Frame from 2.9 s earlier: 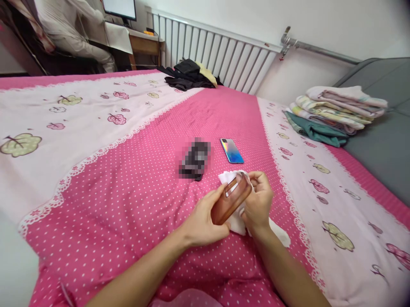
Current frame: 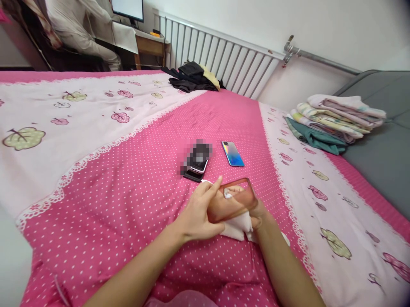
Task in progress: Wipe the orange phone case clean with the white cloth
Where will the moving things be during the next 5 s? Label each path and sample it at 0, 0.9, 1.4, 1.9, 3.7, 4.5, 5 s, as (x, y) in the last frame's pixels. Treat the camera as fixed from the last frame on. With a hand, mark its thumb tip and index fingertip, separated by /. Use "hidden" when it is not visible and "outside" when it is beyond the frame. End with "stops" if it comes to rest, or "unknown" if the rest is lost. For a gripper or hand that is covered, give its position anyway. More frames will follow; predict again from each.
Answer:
translucent orange phone case: (232, 201) (225, 196) (224, 196) (219, 196) hidden (228, 203) (226, 201)
white cloth: (238, 226) (236, 217) (240, 215) (231, 220) (235, 219) stops
right hand: (231, 192)/(228, 192) (232, 189)/(231, 180) (240, 187)/(234, 179) (224, 194)/(214, 194) (238, 183)/(240, 186) (228, 185)/(230, 187) (235, 180)/(231, 183)

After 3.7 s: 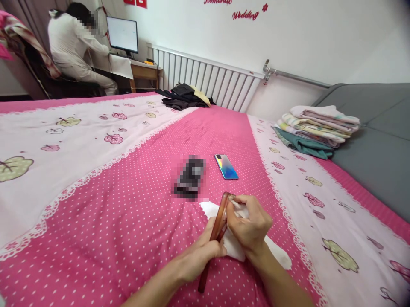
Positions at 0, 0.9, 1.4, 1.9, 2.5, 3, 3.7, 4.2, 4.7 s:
translucent orange phone case: hidden (225, 222) (223, 220) (230, 226) (220, 215) (226, 220) (216, 209) (216, 209) (215, 213)
white cloth: (233, 240) (236, 246) (234, 244) (236, 254) (231, 248) (234, 251) (244, 234) (245, 242) (239, 246)
right hand: (233, 200)/(234, 203) (222, 203)/(225, 205) (228, 197)/(225, 200) (218, 210)/(215, 215) (219, 210)/(213, 201) (225, 210)/(221, 215) (244, 196)/(243, 194) (241, 207)/(237, 208) (238, 215)/(236, 217)

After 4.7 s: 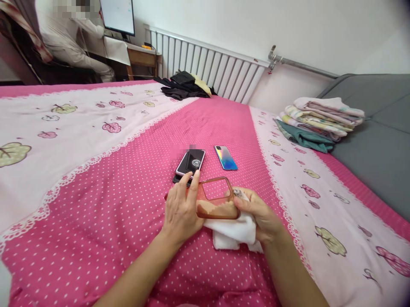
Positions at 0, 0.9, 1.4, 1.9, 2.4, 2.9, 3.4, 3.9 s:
translucent orange phone case: (213, 200) (211, 193) (210, 192) (207, 190) (208, 191) (210, 193) (209, 193) (211, 197)
white cloth: (234, 229) (233, 223) (233, 220) (233, 220) (231, 221) (233, 224) (230, 226) (226, 232)
left hand: (195, 204)/(198, 172) (201, 203)/(193, 170) (201, 203)/(192, 170) (197, 205)/(190, 170) (199, 204)/(191, 169) (200, 203)/(194, 170) (202, 203)/(192, 170) (209, 206)/(195, 172)
right hand: (234, 201)/(232, 204) (230, 187)/(230, 186) (235, 181)/(241, 179) (231, 202)/(240, 190) (234, 185)/(233, 188) (235, 189)/(228, 189) (232, 208)/(222, 196) (228, 214)/(224, 207)

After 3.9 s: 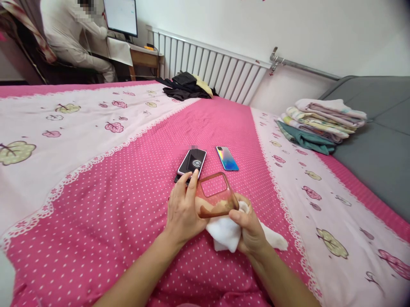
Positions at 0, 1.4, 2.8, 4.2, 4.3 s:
translucent orange phone case: (213, 197) (210, 194) (207, 195) (208, 185) (209, 185)
white cloth: (228, 232) (227, 231) (224, 232) (232, 213) (226, 216)
left hand: (211, 205)/(197, 172) (209, 207)/(195, 173) (207, 204)/(194, 174) (208, 202)/(207, 176) (207, 204)/(206, 175)
right hand: (230, 213)/(226, 207) (226, 202)/(224, 201) (218, 204)/(211, 214) (242, 177)/(244, 175) (240, 184)/(236, 180)

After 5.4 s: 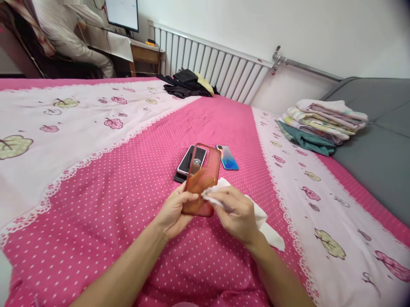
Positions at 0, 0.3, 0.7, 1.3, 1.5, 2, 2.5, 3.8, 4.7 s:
translucent orange phone case: (202, 181) (208, 188) (209, 188) (220, 200) (218, 193) (221, 199) (220, 199) (221, 190) (224, 193)
white cloth: (251, 213) (233, 219) (253, 222) (235, 224) (245, 220) (231, 212) (231, 214) (252, 221) (233, 228)
left hand: (201, 197)/(199, 170) (200, 208)/(208, 175) (202, 213)/(214, 183) (209, 230)/(226, 191) (210, 224)/(225, 193) (210, 225)/(232, 194) (208, 225)/(230, 192) (215, 206)/(220, 204) (219, 207)/(221, 194)
right hand: (216, 201)/(206, 197) (228, 194)/(218, 187) (213, 207)/(201, 200) (226, 196)/(215, 186) (221, 200)/(209, 190) (244, 187)/(236, 175) (248, 186)/(237, 175) (217, 206)/(203, 194) (232, 193)/(218, 180)

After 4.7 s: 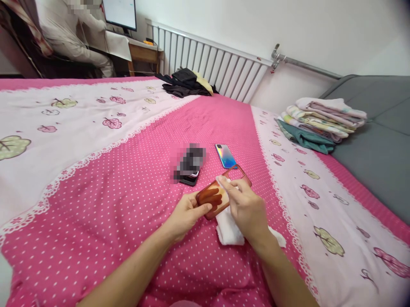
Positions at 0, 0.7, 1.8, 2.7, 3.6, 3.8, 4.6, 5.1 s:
translucent orange phone case: (223, 192) (224, 188) (219, 182) (209, 170) (224, 176) (224, 175) (216, 172) (185, 185)
white cloth: (232, 227) (230, 230) (228, 228) (244, 225) (229, 227) (228, 227) (242, 231) (247, 223)
left hand: (217, 205)/(220, 193) (216, 204)/(219, 195) (213, 199)/(213, 188) (202, 188)/(202, 173) (206, 193)/(201, 175) (206, 194)/(200, 175) (211, 203)/(207, 177) (167, 178)/(208, 176)
right hand: (231, 192)/(217, 179) (227, 199)/(210, 187) (229, 194)/(215, 180) (219, 201)/(205, 188) (225, 195)/(225, 180) (225, 194)/(222, 185) (217, 203)/(216, 204) (202, 219)/(189, 211)

